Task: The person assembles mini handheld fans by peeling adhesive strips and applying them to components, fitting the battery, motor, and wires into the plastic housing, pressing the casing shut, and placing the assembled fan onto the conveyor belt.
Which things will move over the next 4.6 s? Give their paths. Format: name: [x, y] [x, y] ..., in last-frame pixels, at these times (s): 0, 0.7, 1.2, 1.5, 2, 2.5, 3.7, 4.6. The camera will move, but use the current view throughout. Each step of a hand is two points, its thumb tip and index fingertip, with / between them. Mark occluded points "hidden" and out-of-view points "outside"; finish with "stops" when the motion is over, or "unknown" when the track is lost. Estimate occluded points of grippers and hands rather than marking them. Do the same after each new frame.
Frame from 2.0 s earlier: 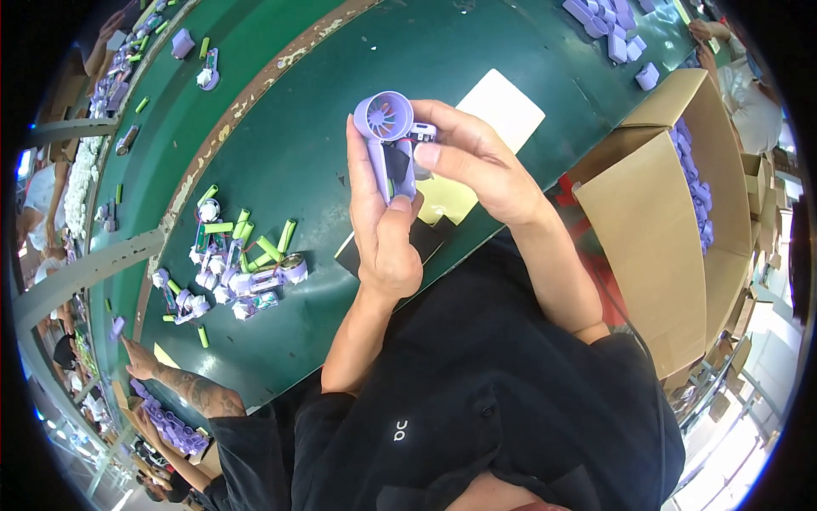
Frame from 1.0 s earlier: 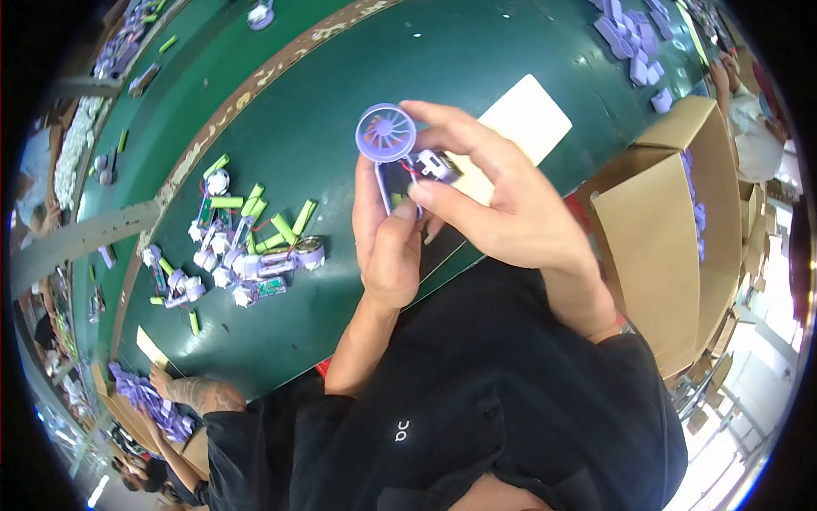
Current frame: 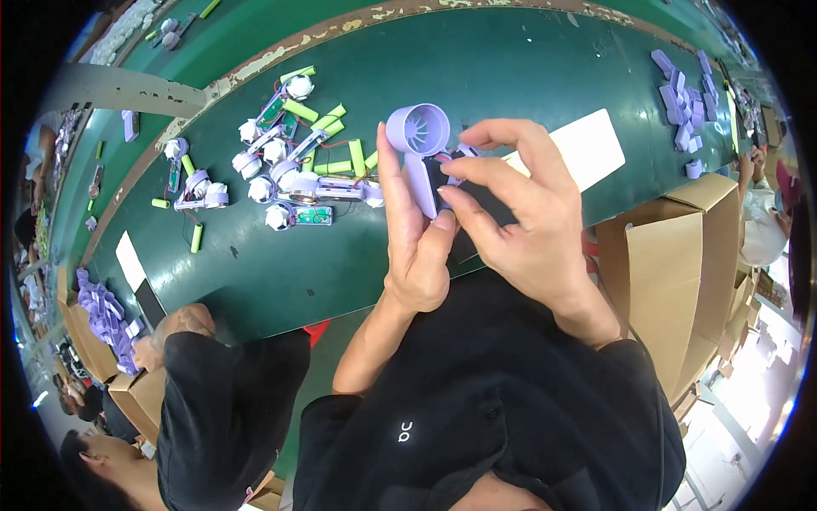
purple fan housing: [424, 156] [423, 165] [432, 172] [439, 180] [446, 186] [436, 187] [440, 177] [517, 211]
purple fan front with motor and wired battery: [462, 158] [462, 168] [466, 176] [506, 166] [519, 164] [468, 205] [467, 178] [523, 230]
left hand: [450, 217]/[383, 126] [440, 211]/[394, 124] [437, 220]/[401, 135] [420, 221]/[424, 143] [432, 225]/[427, 145] [427, 221]/[420, 146] [450, 202]/[424, 129] [520, 238]/[507, 177]
right hand: [464, 191]/[457, 163] [479, 136]/[466, 127] [482, 155]/[468, 148] [523, 165]/[529, 119] [551, 161]/[560, 111] [487, 215]/[500, 165] [471, 179]/[463, 130] [581, 122]/[531, 155]

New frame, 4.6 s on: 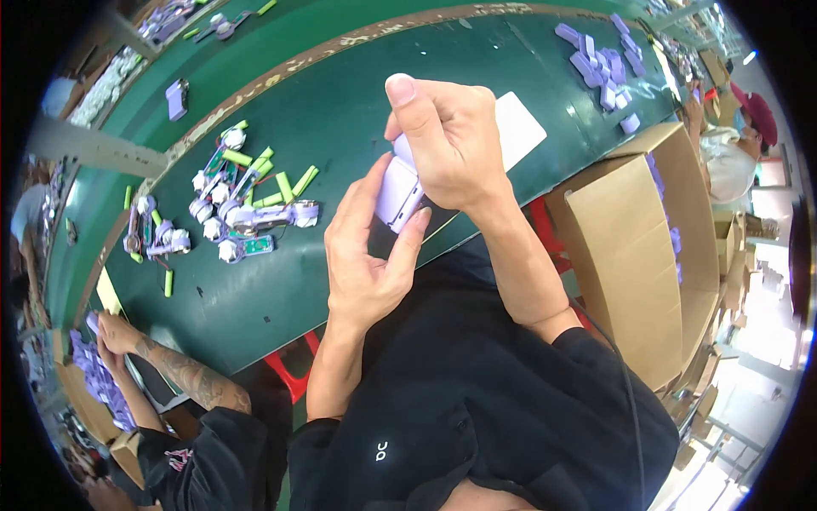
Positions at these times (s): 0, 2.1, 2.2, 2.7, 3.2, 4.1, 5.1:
purple fan housing: [401, 183] [466, 113] [476, 120] [367, 76] [226, 33] hidden hidden
purple fan front with motor and wired battery: [412, 198] [456, 103] [469, 118] [362, 82] [220, 18] hidden hidden
left hand: [425, 214]/[393, 161] [447, 119]/[471, 136] [474, 139]/[484, 143] [392, 98]/[388, 89] [231, 27]/[221, 40] [264, 83]/[248, 77] [453, 228]/[455, 209]
right hand: [398, 76]/[401, 131] [451, 50]/[449, 93] [456, 69]/[453, 107] [493, 95]/[478, 113] [457, 174]/[461, 163] [474, 205]/[474, 191] [473, 212]/[476, 197]

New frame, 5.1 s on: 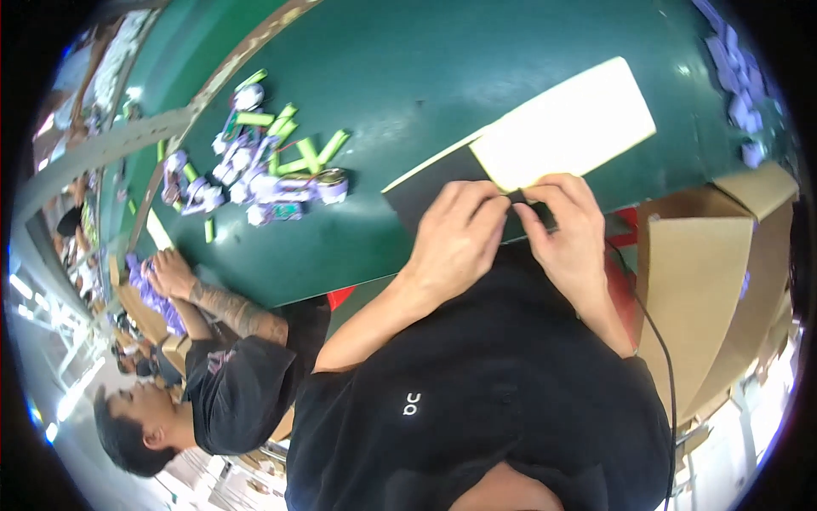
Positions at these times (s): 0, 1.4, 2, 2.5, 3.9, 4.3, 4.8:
purple fan housing: hidden hidden [608, 1] [477, 15] [391, 65] [438, 91] [430, 94]
purple fan front with motor and wired battery: hidden [549, 20] [438, 41] [529, 96] [547, 28] [494, 62] [499, 44]
left hand: [498, 220]/[504, 202] outside [390, 36]/[388, 43] [502, 97]/[483, 80] [376, 52]/[409, 49] [401, 67]/[453, 53] [449, 122]/[442, 47]
right hand: [526, 207]/[533, 193] [693, 22]/[705, 26] [615, 27]/[626, 8] [547, 88]/[526, 73] [607, 96]/[584, 18] [575, 105]/[549, 76] [556, 67]/[532, 46]

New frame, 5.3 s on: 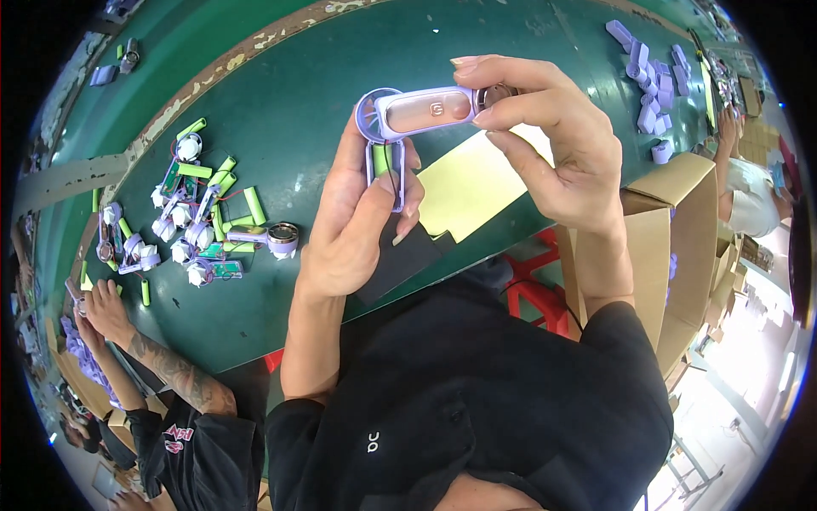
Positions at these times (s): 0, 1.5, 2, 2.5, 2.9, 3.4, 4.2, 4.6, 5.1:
purple fan housing: [382, 147] [368, 141] [392, 151] [409, 160] [408, 164] [382, 155] [416, 172] stops
purple fan front with motor and wired battery: [444, 109] [435, 107] [451, 154] [472, 156] [467, 158] [411, 138] [443, 162] stops
left hand: [398, 173]/[401, 113] [379, 164]/[355, 96] [394, 178]/[377, 107] [405, 184]/[388, 116] [411, 205]/[383, 124] [389, 181]/[355, 123] [412, 194]/[386, 133] stops
right hand: [500, 124]/[487, 115] [487, 137]/[473, 123] [449, 161]/[426, 100] [439, 164]/[436, 148] [431, 158]/[438, 152] [469, 203]/[465, 181] [457, 254]/[444, 232] [464, 258]/[443, 245] [492, 235]/[495, 225]

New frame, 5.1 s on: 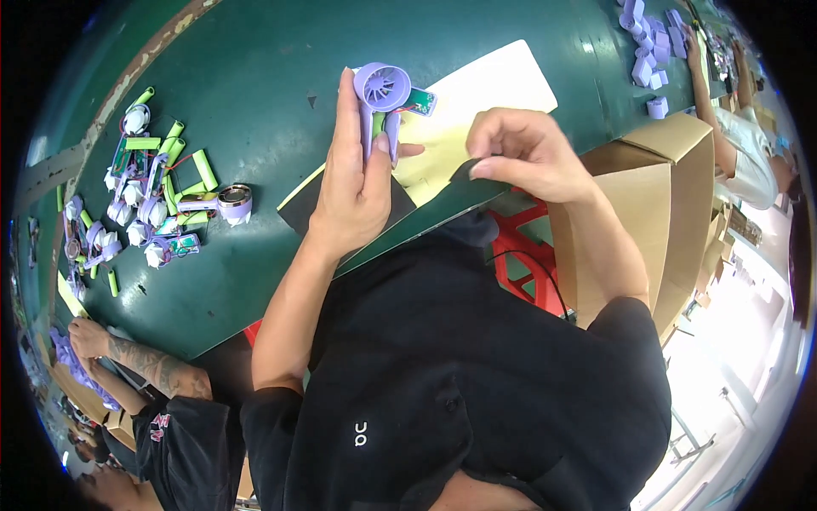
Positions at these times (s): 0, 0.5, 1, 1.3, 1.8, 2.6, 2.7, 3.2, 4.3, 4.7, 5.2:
purple fan housing: [380, 110] [371, 104] [368, 102] [366, 96] [369, 85] [362, 87] [361, 91] [343, 87] [379, 86] [376, 79] [379, 108]
purple fan front with motor and wired battery: [416, 101] [402, 103] hidden hidden hidden hidden hidden hidden [422, 68] [418, 80] [422, 95]
black adhesive foam strip: [465, 170] [404, 147] [383, 129] [377, 125] [376, 120] [375, 112] [377, 115] hidden [388, 108] [390, 96] [381, 127]
left hand: [379, 138]/[348, 71] [373, 141]/[338, 68] [374, 153]/[333, 68] [385, 154]/[332, 73] [382, 130]/[330, 57] [371, 146]/[328, 60] [374, 146]/[325, 68] [366, 126]/[305, 64] [381, 143]/[329, 51] [380, 127]/[323, 52] [390, 168]/[353, 71]
right hand: [474, 181]/[476, 169] [432, 139]/[429, 130] [424, 127]/[422, 126] [411, 123]/[409, 125] [391, 116]/[393, 114] [391, 107]/[382, 94] [395, 104]/[387, 94] [369, 104]/[362, 101] [386, 116]/[399, 26] [373, 107]/[375, 52] [438, 48]/[395, 48]

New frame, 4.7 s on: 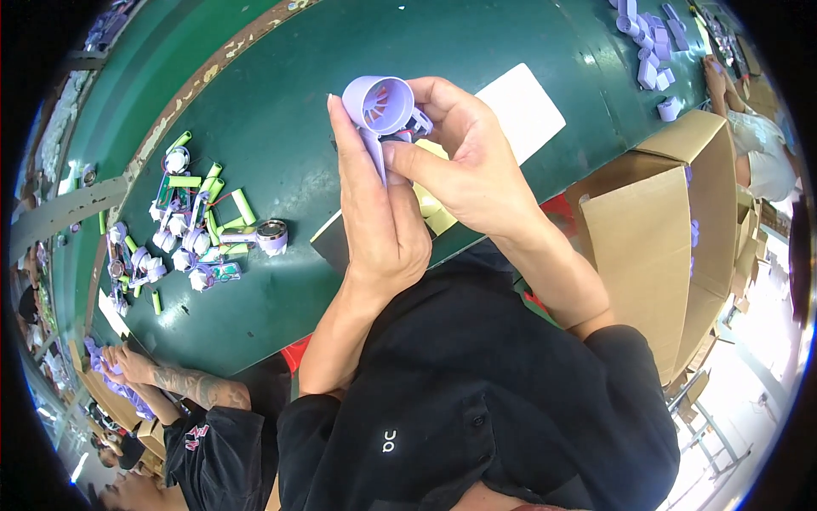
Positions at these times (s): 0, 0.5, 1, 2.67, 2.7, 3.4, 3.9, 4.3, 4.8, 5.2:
purple fan housing: [382, 125] [389, 150] [386, 166] [386, 152] [387, 151] [433, 188] [430, 179] [433, 178] [431, 183] [368, 150]
purple fan front with motor and wired battery: [419, 121] [425, 135] [427, 164] [421, 145] [422, 144] [462, 200] [456, 197] [454, 198] [447, 207] [342, 147]
black adhesive foam strip: [396, 139] [392, 167] [388, 180] hidden hidden hidden hidden hidden hidden hidden
left hand: [391, 167]/[333, 105] [400, 204]/[364, 117] [390, 184]/[361, 127] [398, 189]/[351, 108] [401, 189]/[355, 108] [445, 215]/[436, 159] [434, 203]/[421, 160] [446, 219]/[426, 167] [450, 216]/[428, 172] [335, 176]/[388, 144]
right hand: [381, 151]/[380, 99] [431, 91]/[400, 91] [420, 130]/[394, 164] [413, 146]/[412, 95] [415, 145]/[414, 95] [455, 91]/[421, 144] [445, 97]/[438, 132] [448, 93]/[444, 128] [417, 104]/[425, 137] [450, 87]/[427, 96]

